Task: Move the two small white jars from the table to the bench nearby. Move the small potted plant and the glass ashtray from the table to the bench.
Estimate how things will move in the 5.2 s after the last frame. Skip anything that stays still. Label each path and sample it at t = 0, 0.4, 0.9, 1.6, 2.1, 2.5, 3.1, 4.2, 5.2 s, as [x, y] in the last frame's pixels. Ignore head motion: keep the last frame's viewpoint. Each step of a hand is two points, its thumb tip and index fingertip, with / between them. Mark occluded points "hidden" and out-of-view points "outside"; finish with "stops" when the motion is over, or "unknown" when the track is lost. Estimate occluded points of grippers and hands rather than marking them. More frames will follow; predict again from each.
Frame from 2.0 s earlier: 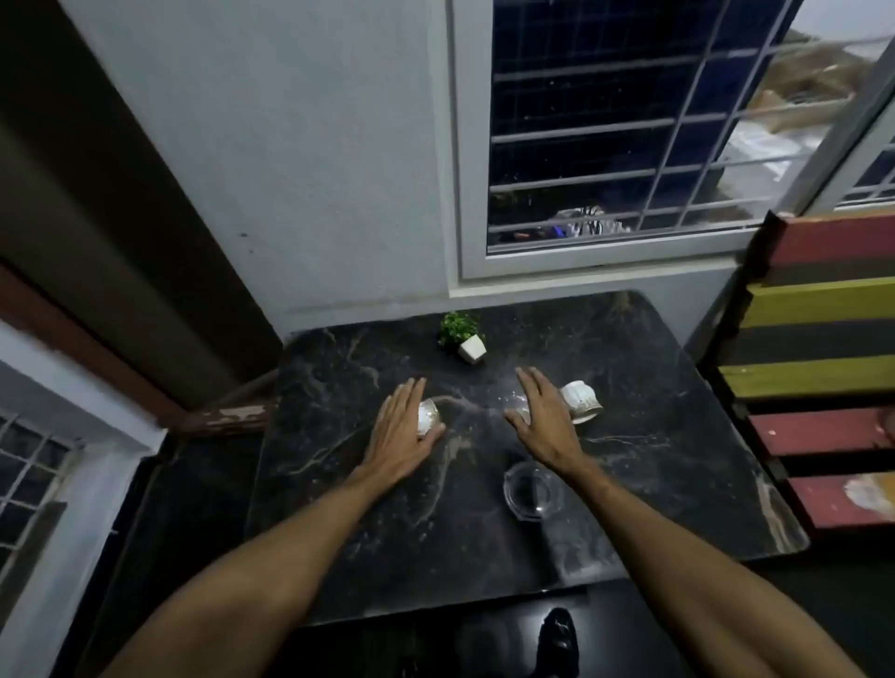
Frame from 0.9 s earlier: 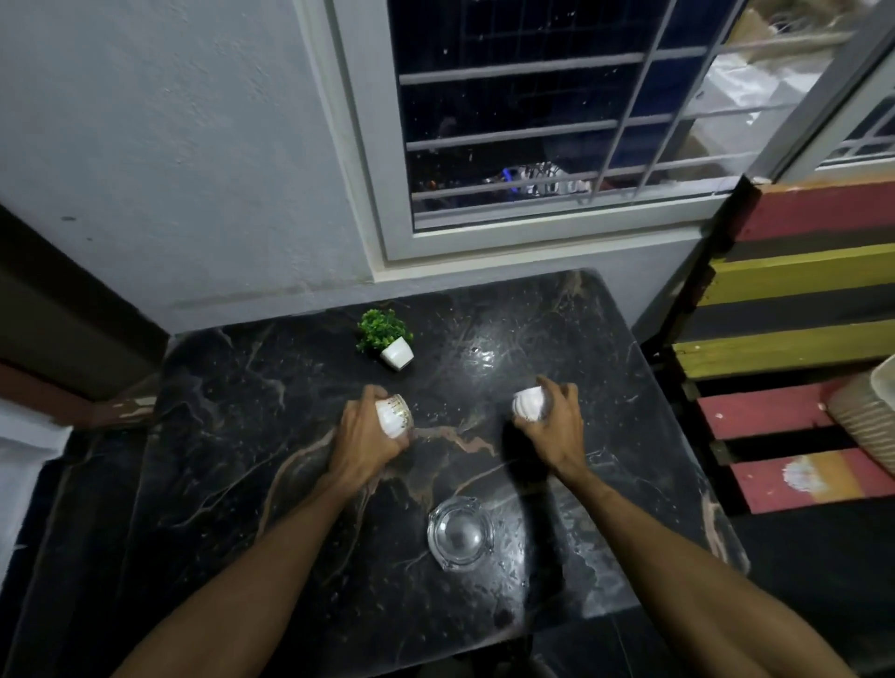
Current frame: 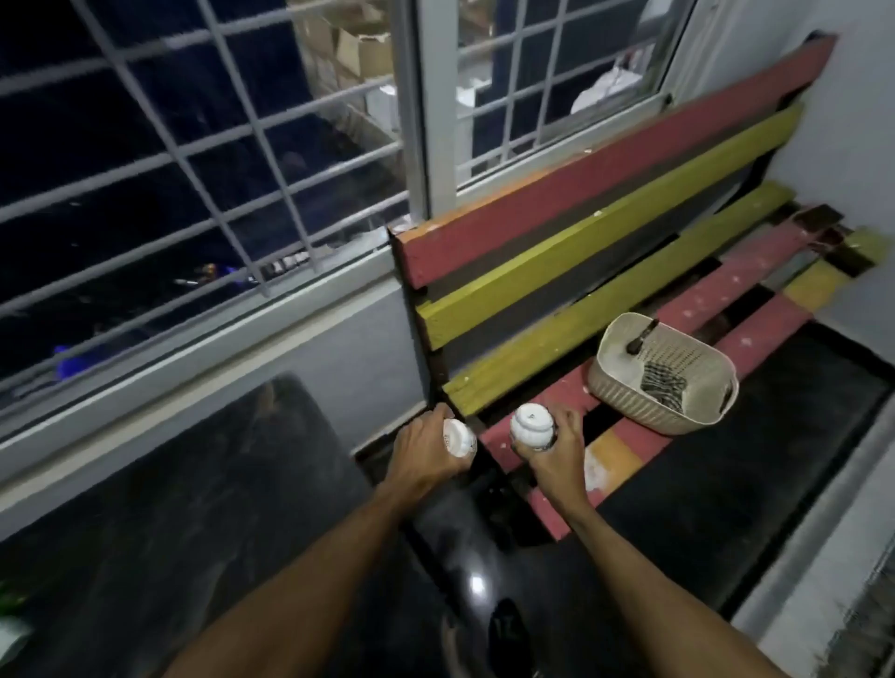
small white jar with handle: [457, 439] [527, 410] [523, 422] [516, 426] stops
small white jar with handle: [533, 426] [564, 408] [551, 420] [554, 411] stops
small green plant in white pot: [10, 625] [10, 625] [10, 625] [10, 625] [10, 625] [10, 625] outside [370, 490] [565, 482]
clear glass ashtray: outside outside outside outside outside outside outside [477, 534] [593, 467]
left hand: [476, 451]/[454, 420] [540, 419]/[525, 399] [536, 431]/[519, 409] [510, 415]/[481, 385] [208, 569]/[178, 534] outside [7, 618]/outside [393, 541]/[359, 499] [586, 499]/[561, 472]
right hand: [511, 438]/[536, 409] [555, 410]/[572, 393] [552, 425]/[563, 408] [542, 410]/[552, 384] [276, 555]/[284, 516] outside outside [503, 542]/[512, 548] [625, 473]/[623, 469]

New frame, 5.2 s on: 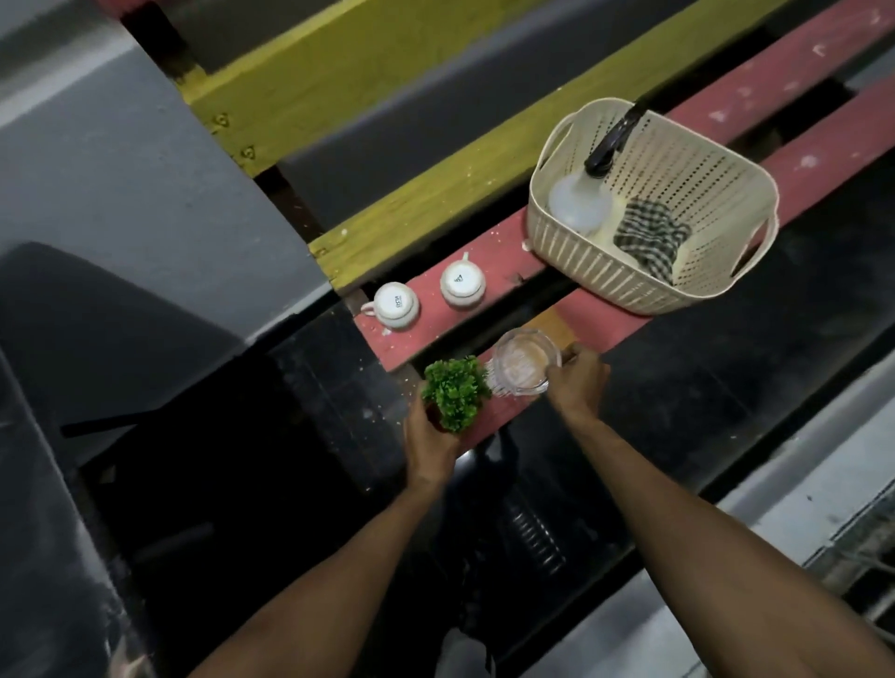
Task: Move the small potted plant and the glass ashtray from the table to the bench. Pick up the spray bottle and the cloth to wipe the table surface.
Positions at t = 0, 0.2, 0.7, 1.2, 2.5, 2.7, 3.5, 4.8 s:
white spray bottle with black nozzle: [583, 193] [583, 193] [583, 193] [583, 193] [611, 144] [533, 192] outside outside
black and white checkered cloth: [650, 238] [650, 238] [650, 238] [650, 238] [695, 146] [658, 109] outside outside
left hand: [483, 416]/[449, 376] [497, 425]/[445, 376] [444, 472]/[407, 391] [596, 242]/[538, 177] [642, 50]/[624, 95] [536, 47]/[525, 99] outside outside
right hand: [558, 375]/[556, 369] [542, 371]/[553, 365] [548, 380]/[573, 358] [661, 276]/[688, 243] [708, 171]/[685, 149] [676, 142]/[657, 116] outside outside

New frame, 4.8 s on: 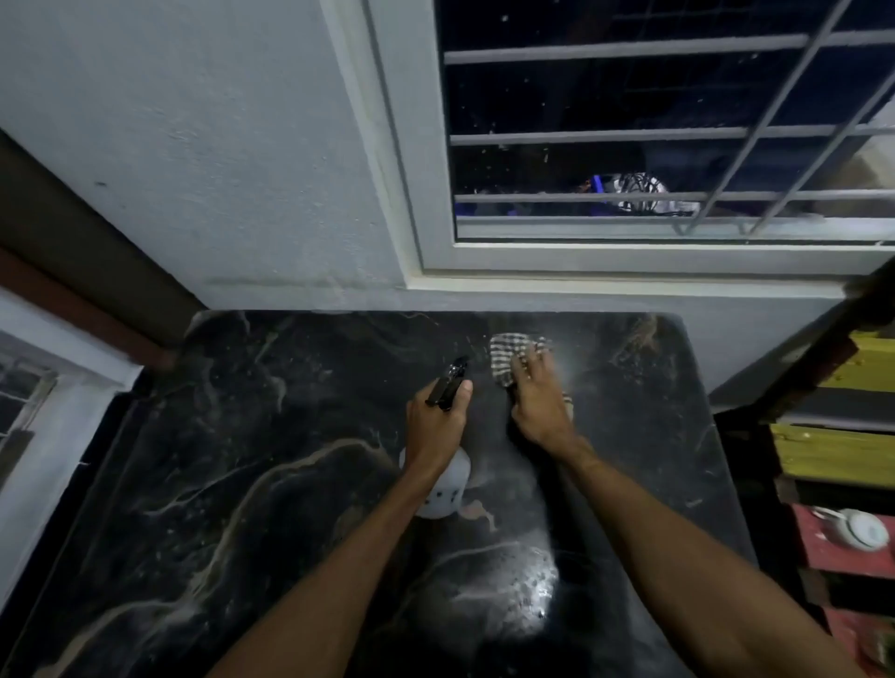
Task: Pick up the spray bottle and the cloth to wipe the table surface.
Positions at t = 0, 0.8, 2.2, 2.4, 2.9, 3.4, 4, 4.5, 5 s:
white spray bottle with black nozzle: [439, 472] [343, 434] [551, 430] [525, 454] [352, 517] [143, 527] [116, 499] [108, 455] [76, 495]
black and white checkered cloth: [516, 358] [459, 347] [663, 345] [628, 359] [451, 389] [323, 387] [293, 355] [219, 316] [206, 347]
left hand: [464, 383]/[465, 402] [381, 355]/[385, 368] [591, 355]/[589, 364] [583, 378]/[562, 396] [415, 427]/[393, 456] [213, 425]/[200, 457] [172, 401]/[172, 411] [159, 370]/[151, 388] [131, 401]/[125, 420]
right hand: [520, 397]/[514, 355] [478, 388]/[470, 350] [657, 389]/[657, 352] [645, 395]/[631, 362] [479, 422]/[462, 385] [328, 430]/[323, 388] [292, 393]/[294, 357] [234, 340]/[225, 315] [229, 376]/[210, 347]

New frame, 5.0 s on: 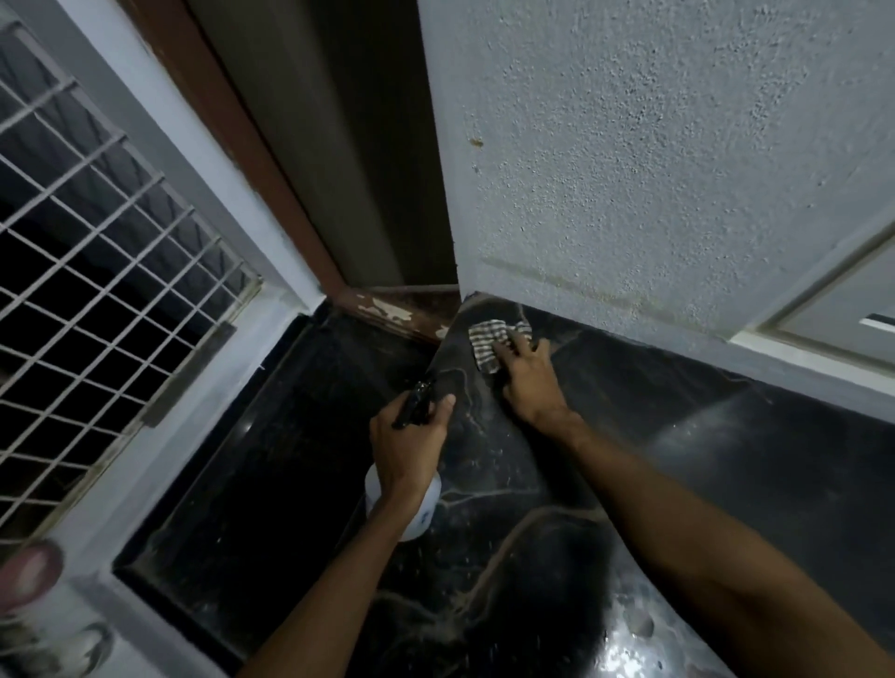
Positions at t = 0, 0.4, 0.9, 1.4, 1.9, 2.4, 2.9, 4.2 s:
white spray bottle with black nozzle: [406, 489] [344, 602] [276, 676] outside outside outside outside outside
black and white checkered cloth: [495, 343] [520, 430] [451, 424] [349, 586] [497, 647] [420, 677] [402, 557] outside
left hand: [450, 394]/[444, 413] [403, 488]/[391, 521] [343, 553]/[322, 591] [293, 634]/[285, 660] outside outside outside outside
right hand: [509, 381]/[494, 342] [539, 480]/[523, 430] [460, 472]/[453, 429] [388, 626]/[352, 574] outside/[502, 641] outside/[421, 676] [414, 617]/[400, 558] outside

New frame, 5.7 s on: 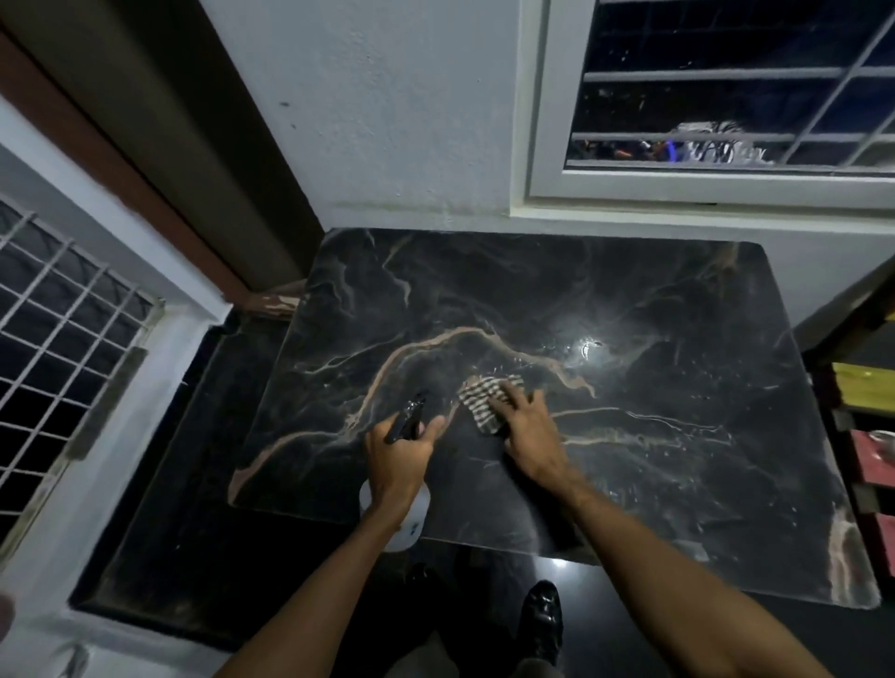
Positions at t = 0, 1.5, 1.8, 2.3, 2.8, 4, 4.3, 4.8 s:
white spray bottle with black nozzle: [397, 502] [293, 411] [387, 431] [518, 466] [501, 453] [476, 610] [595, 605] [678, 556]
black and white checkered cloth: [488, 400] [420, 365] [503, 385] [679, 391] [537, 360] [710, 520] [818, 527] [729, 487]
left hand: [440, 419]/[424, 447] [327, 345]/[317, 361] [426, 366]/[414, 376] [570, 401]/[546, 421] [539, 383]/[524, 405] [549, 544]/[522, 567] [679, 552]/[645, 570] [735, 481]/[708, 507]
right hand: [512, 432]/[494, 392] [431, 407]/[416, 365] [514, 431]/[500, 386] [676, 439]/[673, 400] [556, 391]/[540, 356] [696, 580]/[702, 522] [810, 590]/[807, 529] [753, 542]/[728, 481]

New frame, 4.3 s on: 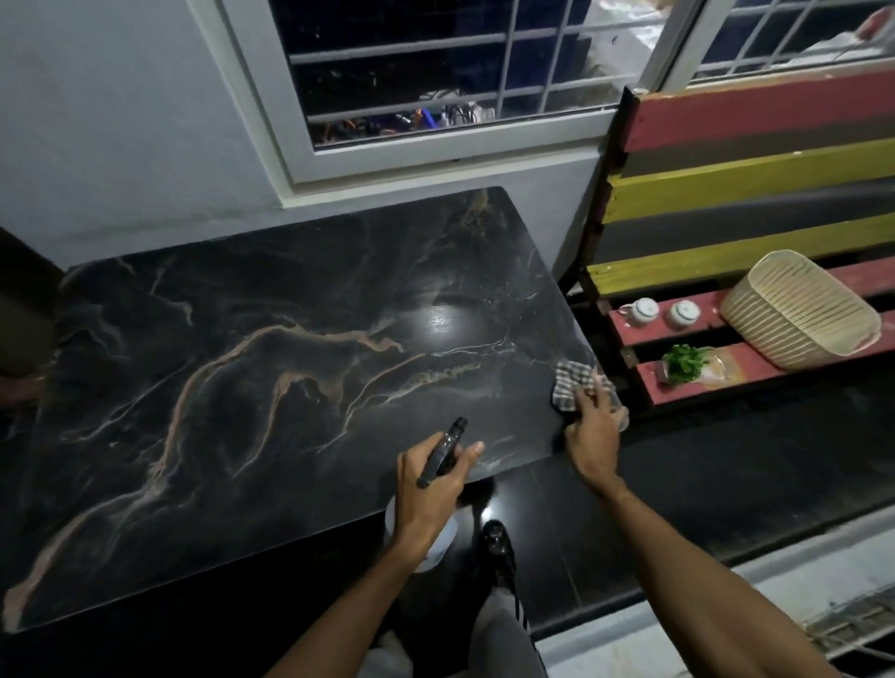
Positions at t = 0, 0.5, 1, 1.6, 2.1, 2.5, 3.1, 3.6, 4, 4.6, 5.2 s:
white spray bottle with black nozzle: [424, 521] [478, 450] [442, 418] [326, 400] [204, 401] [131, 397] [117, 343] [243, 308] [382, 276] [432, 251] [407, 334]
black and white checkered cloth: [579, 386] [519, 383] [523, 305] [397, 302] [284, 318] [233, 283] [186, 255] [394, 217] [467, 210] [491, 215] [455, 320]
left hand: [476, 446]/[456, 473] [504, 374]/[491, 402] [460, 339]/[451, 368] [339, 323]/[337, 348] [218, 329]/[219, 346] [141, 319]/[141, 346] [130, 280]/[134, 300] [262, 244]/[253, 274] [396, 214]/[388, 241] [445, 191]/[438, 215] [421, 265]/[414, 296]
right hand: [585, 434]/[575, 391] [545, 417]/[517, 378] [541, 336]/[523, 308] [408, 333]/[390, 301] [313, 335]/[283, 314] [248, 312]/[230, 288] [202, 277]/[190, 257] [403, 245]/[397, 222] [478, 236]/[465, 213] [515, 238]/[491, 216] [487, 335]/[455, 315]

